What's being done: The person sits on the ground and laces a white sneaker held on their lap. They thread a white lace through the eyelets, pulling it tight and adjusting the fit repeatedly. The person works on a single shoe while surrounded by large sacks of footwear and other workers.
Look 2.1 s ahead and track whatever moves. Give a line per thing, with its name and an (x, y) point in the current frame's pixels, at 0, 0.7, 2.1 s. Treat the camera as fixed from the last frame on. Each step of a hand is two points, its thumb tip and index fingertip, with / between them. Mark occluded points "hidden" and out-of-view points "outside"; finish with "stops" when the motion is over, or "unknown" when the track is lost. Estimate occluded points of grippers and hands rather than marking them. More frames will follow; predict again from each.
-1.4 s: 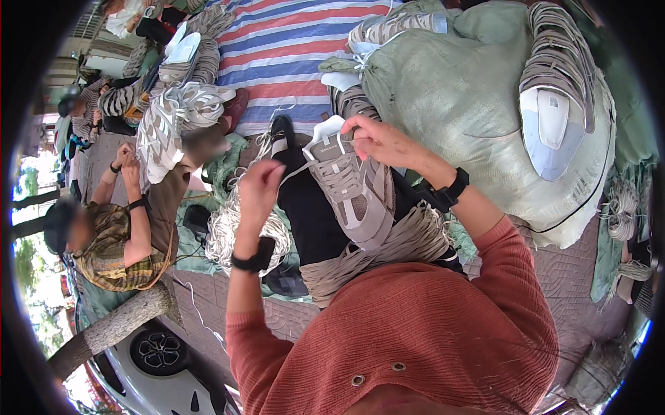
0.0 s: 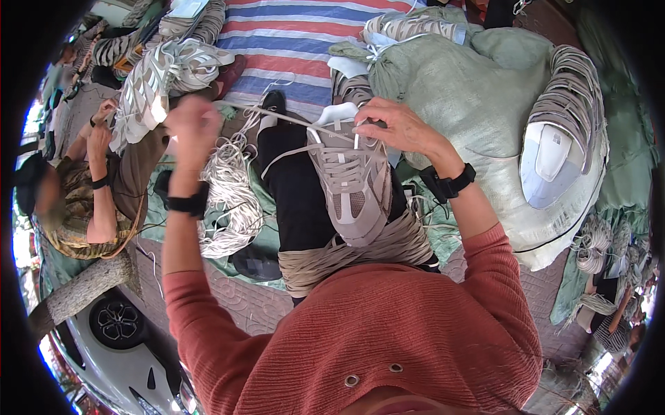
flat beige shoelace: (294, 120) (280, 126) (275, 131)
left hand: (210, 118)/(207, 115) (168, 107)/(178, 103) (171, 107)/(176, 98)
right hand: (359, 135)/(359, 125) (357, 147)/(353, 140) (357, 143)/(353, 136)

